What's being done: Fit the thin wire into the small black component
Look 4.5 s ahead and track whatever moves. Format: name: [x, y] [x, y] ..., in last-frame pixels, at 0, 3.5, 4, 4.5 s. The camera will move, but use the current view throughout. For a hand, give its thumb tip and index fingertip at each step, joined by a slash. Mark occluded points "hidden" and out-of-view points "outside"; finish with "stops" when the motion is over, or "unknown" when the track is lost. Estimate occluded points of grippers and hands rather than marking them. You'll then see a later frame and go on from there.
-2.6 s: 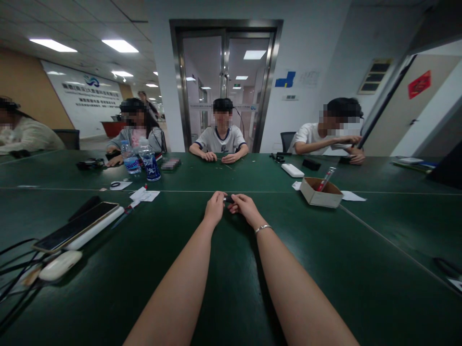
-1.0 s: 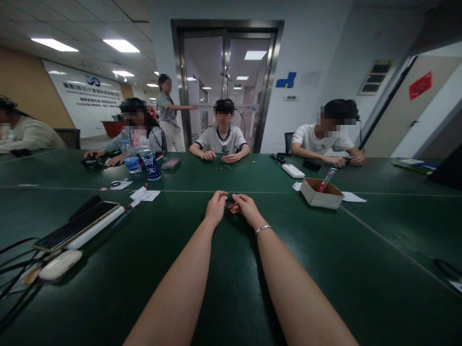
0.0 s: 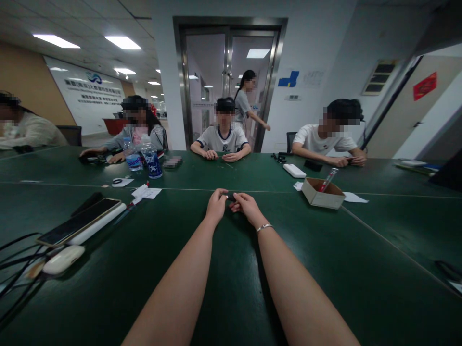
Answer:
right hand: [233, 194]/[232, 198] [226, 205]/[226, 202] [226, 206]/[226, 202] [224, 201]/[225, 199]

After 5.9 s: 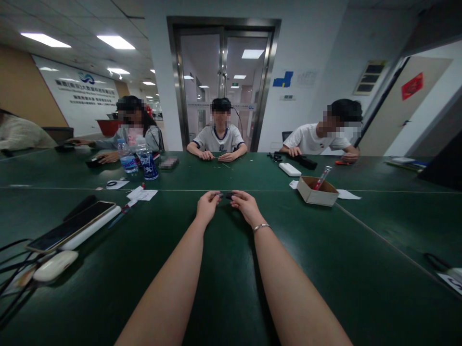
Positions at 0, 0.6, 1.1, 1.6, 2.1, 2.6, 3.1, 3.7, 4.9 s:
left hand: [219, 196]/[220, 192] [221, 196]/[222, 195] [221, 196]/[222, 198] [222, 195]/[222, 200] [221, 194]/[221, 203] [218, 192]/[218, 207] [222, 195]/[221, 201] [223, 196]/[223, 196] [219, 193]/[222, 193]

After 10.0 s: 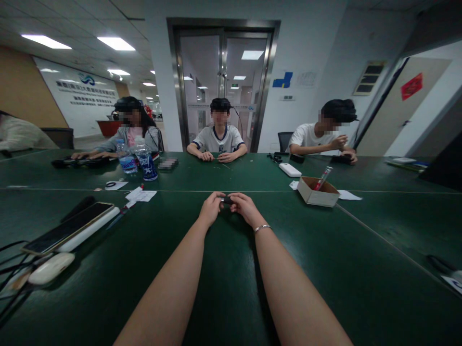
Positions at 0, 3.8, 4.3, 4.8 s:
left hand: [219, 199]/[224, 197] [226, 208]/[228, 206] stops

